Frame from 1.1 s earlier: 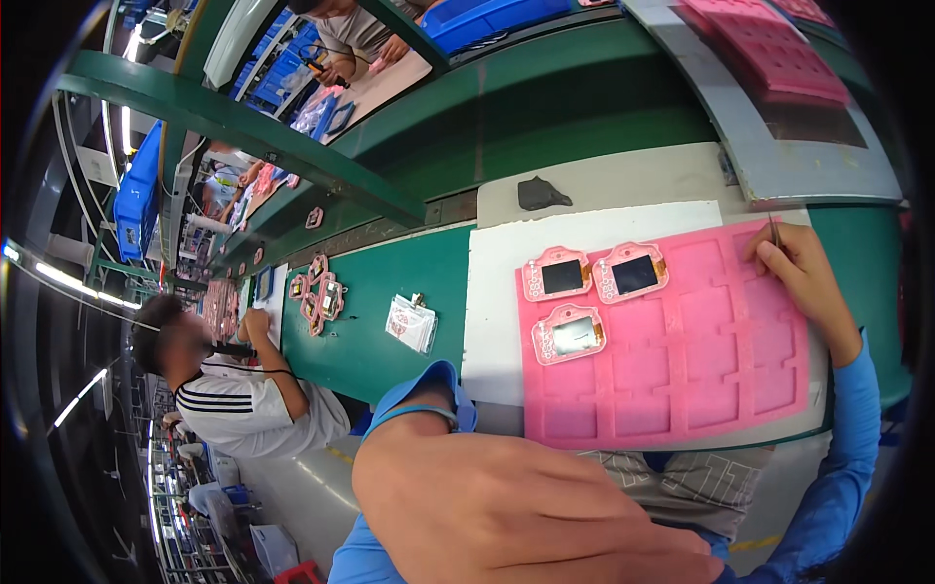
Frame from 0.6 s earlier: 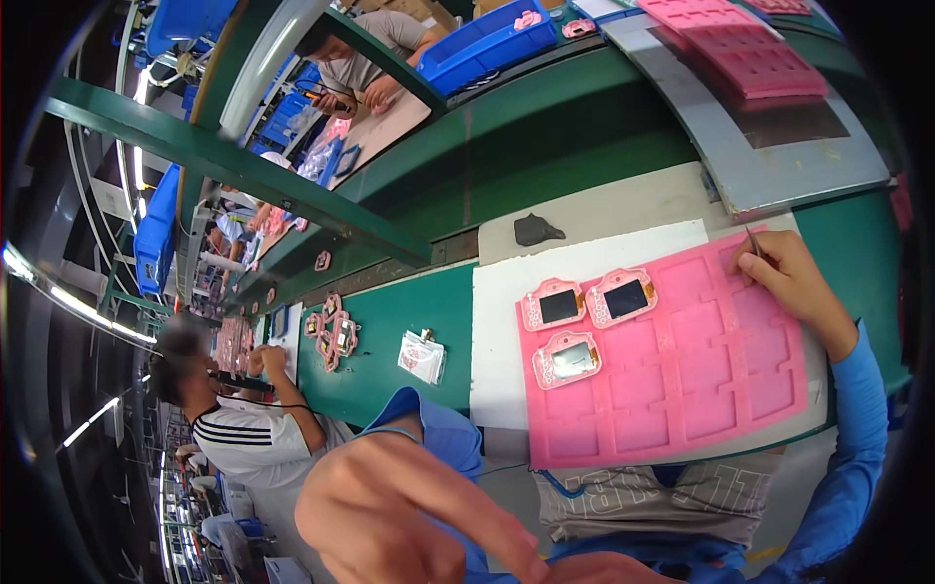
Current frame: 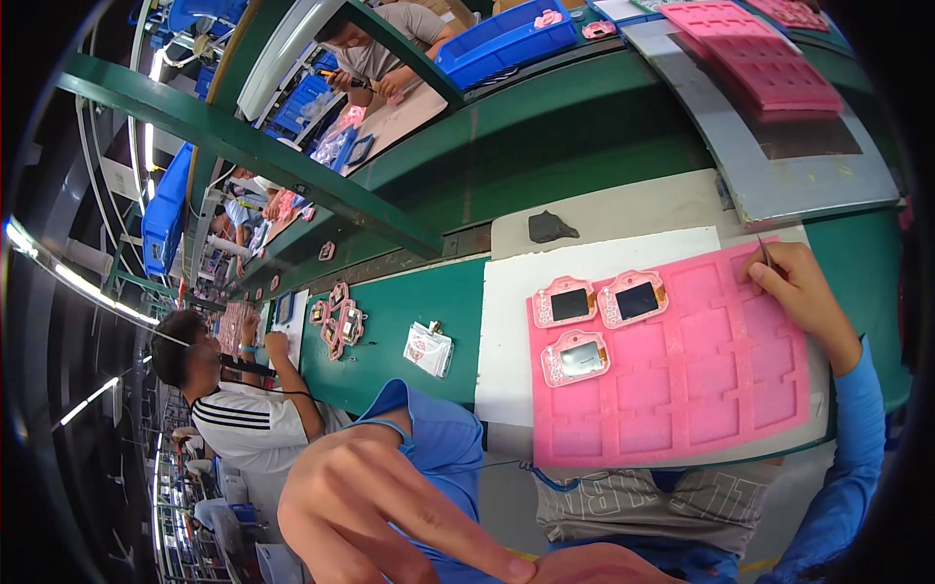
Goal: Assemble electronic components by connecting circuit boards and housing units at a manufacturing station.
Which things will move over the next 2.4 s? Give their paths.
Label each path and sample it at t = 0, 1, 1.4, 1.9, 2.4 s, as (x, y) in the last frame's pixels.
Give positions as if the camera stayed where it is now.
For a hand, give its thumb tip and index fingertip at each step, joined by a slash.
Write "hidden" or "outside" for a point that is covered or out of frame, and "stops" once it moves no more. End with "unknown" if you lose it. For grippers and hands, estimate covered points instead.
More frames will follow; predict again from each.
metal tweezers: (765, 254) (768, 256) (761, 258) (752, 257) (748, 246)
right hand: (754, 270)/(755, 284) (757, 271)/(755, 286) (748, 271)/(759, 285) (739, 272)/(760, 289) (732, 253)/(749, 269)

